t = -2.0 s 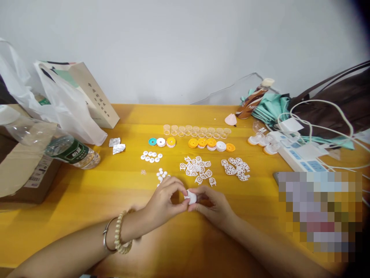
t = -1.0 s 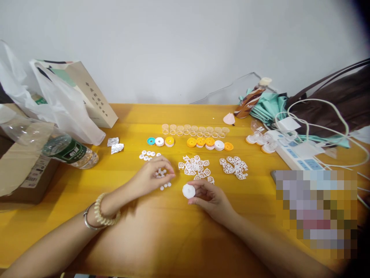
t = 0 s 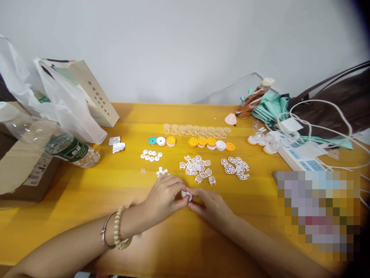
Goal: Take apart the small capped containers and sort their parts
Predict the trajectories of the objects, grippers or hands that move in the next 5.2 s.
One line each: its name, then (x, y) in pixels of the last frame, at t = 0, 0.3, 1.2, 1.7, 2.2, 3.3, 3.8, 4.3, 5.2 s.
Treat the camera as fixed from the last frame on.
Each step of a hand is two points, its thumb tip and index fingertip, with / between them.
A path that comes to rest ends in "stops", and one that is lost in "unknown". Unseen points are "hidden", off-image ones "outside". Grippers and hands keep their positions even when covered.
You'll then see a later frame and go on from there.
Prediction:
white round base with center hole: (187, 195) (188, 196) (190, 189) (190, 189) (190, 189) (191, 193) (191, 193) (191, 190) (192, 186)
left hand: (189, 196)/(187, 194) (188, 196)/(187, 195) (165, 172)/(162, 178) (157, 167)/(163, 167) (173, 178)/(175, 178) (183, 197)/(190, 192) (185, 198)/(186, 196) (144, 166)/(143, 169) (166, 178)/(168, 177)
right hand: (189, 202)/(186, 195) (190, 201)/(187, 197) (190, 196)/(192, 187) (191, 196)/(193, 186) (191, 197)/(193, 187) (190, 202)/(194, 191) (190, 203)/(193, 191) (192, 198)/(194, 187) (192, 196)/(193, 183)

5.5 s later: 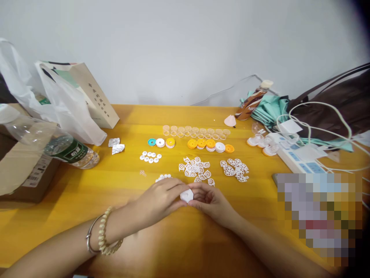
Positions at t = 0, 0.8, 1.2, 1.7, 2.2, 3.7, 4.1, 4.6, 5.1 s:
white round base with center hole: (187, 195) (187, 190) (148, 141) (153, 142) stops
clear plastic container cap: (273, 145) (273, 145) (273, 145) (273, 145) (273, 145) (277, 147) (279, 151) (206, 183) (200, 200)
orange round base: (269, 151) (269, 151) (269, 151) (269, 151) (269, 151) (268, 152) (270, 154) (193, 182) (190, 204)
white round inner plate: hidden hidden hidden hidden hidden hidden hidden (198, 183) (194, 203)
left hand: (188, 203)/(194, 189) (186, 195)/(189, 183) (150, 143)/(149, 138) (153, 143)/(149, 130) (188, 198)/(188, 195) (161, 159)/(160, 160) (160, 158)/(159, 159) (183, 189)/(188, 174) (201, 210)/(201, 211)
right hand: (190, 203)/(186, 189) (191, 199)/(187, 188) (192, 197)/(188, 189) (194, 195)/(190, 188) (193, 198)/(189, 190) (274, 150)/(277, 143) (274, 148)/(278, 145) (207, 185)/(208, 176) (193, 200)/(199, 197)

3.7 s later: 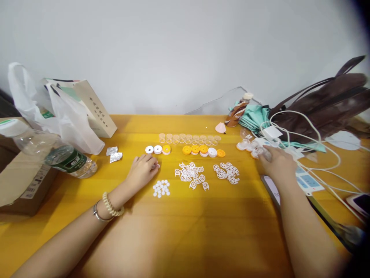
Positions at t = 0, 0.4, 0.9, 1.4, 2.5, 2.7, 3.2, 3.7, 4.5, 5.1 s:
clear plastic container cap: (261, 151) (262, 154) (198, 185) (194, 202) (194, 200) (194, 202) (195, 203) (196, 203) (190, 203) (196, 201)
orange round base: (256, 155) (257, 157) (189, 185) (186, 208) (186, 207) (185, 208) (186, 209) (186, 210) (189, 212) (189, 209)
white round inner plate: hidden hidden (192, 185) (189, 206) (188, 205) (187, 207) (188, 207) stops
left hand: (157, 166)/(156, 167) (157, 164)/(156, 165) (178, 193)/(183, 178) (195, 212)/(196, 213) (192, 208)/(197, 206) (194, 211)/(197, 208) (194, 212)/(198, 210) (194, 214)/(198, 209) (189, 220)/(195, 193) (195, 216)/(198, 201)
right hand: (260, 153)/(262, 147) (259, 152)/(262, 148) (200, 187)/(200, 179) (188, 202)/(194, 199) (196, 209)/(195, 185) (195, 203)/(195, 187) (198, 205)/(203, 180) (193, 214)/(199, 181) (190, 223)/(187, 212) (195, 210)/(194, 195)

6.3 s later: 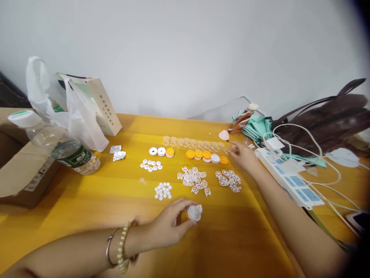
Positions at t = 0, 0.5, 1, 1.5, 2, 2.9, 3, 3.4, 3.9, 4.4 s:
orange round base: (193, 216) (193, 215) (185, 209) (186, 206) (195, 217) (196, 226) stops
white round inner plate: (194, 214) (195, 213) (187, 207) (188, 204) (195, 215) (197, 224) stops
white lattice piece: (198, 209) (198, 207) (192, 202) (192, 199) (210, 184) (194, 177) (193, 177) (192, 185) (193, 184) (194, 191)
white lattice piece: (196, 210) (196, 209) (191, 203) (191, 201) (207, 184) (192, 179) (192, 179) (191, 185) hidden hidden
white lattice plate: hidden hidden hidden hidden (209, 183) (193, 177) (193, 177) (192, 185) hidden hidden
left hand: (194, 222)/(200, 206) (196, 220)/(199, 205) (194, 215)/(187, 203) (194, 209)/(188, 201) (199, 228)/(202, 208) (194, 183)/(200, 175) (195, 182)/(200, 178) (192, 188)/(196, 183) (185, 190)/(195, 184) (187, 194)/(194, 187)
right hand: (228, 150)/(228, 143) (225, 149)/(227, 143) (187, 204)/(194, 207) (191, 202)/(189, 204) (208, 186)/(206, 185) (197, 180)/(194, 191) (196, 180)/(193, 189) (194, 188)/(194, 184) (193, 189)/(190, 186) (195, 191)/(187, 188)

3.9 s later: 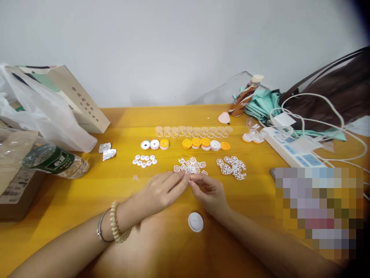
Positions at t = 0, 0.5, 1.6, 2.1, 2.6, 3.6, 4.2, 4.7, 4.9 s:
white lattice piece: (188, 178) (190, 185) (190, 187) (202, 159) (195, 166) hidden hidden hidden hidden
white lattice piece: hidden hidden (187, 192) (181, 182) (175, 169) (191, 183) (194, 187) (190, 184) (191, 184)
white lattice plate: hidden hidden (186, 191) (180, 180) (174, 168) (187, 181) (190, 189) (189, 184) (189, 183)
left hand: (180, 186)/(190, 178) (182, 190)/(190, 182) (184, 194)/(192, 186) (178, 186)/(186, 175) (174, 172)/(180, 157) (188, 183)/(190, 186) (190, 186)/(192, 197) (190, 183)/(193, 192) (190, 183)/(193, 192)
right hand: (189, 184)/(186, 181) (192, 185)/(183, 182) (192, 183)/(192, 187) (204, 160)/(200, 158) (200, 167)/(194, 166) (193, 185)/(191, 183) (196, 180)/(196, 189) (193, 179)/(193, 182) (192, 178)/(194, 184)

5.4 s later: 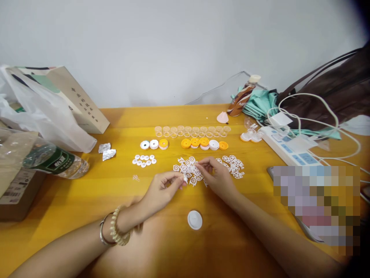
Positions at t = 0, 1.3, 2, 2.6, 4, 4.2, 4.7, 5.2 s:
orange round base: (195, 222) (195, 222) (194, 221) (192, 212) (192, 208) (192, 206) (194, 208) (193, 210)
white round inner plate: (195, 220) (195, 220) (195, 220) (198, 207) (224, 144) stops
white lattice plate: (185, 178) (224, 159) hidden hidden hidden hidden hidden hidden
left hand: (185, 177)/(186, 185) (187, 181)/(189, 185) (192, 230)/(193, 210) (193, 221)/(193, 209) (190, 214)/(190, 204) (193, 212)/(189, 204) (190, 208)/(193, 209) (186, 206)/(188, 210)
right hand: (198, 163)/(200, 163) (227, 158)/(225, 160) (198, 231)/(197, 213) (202, 214)/(202, 206) (192, 221)/(198, 204) (189, 228)/(193, 206) (190, 215)/(195, 207) (194, 215)/(195, 209)

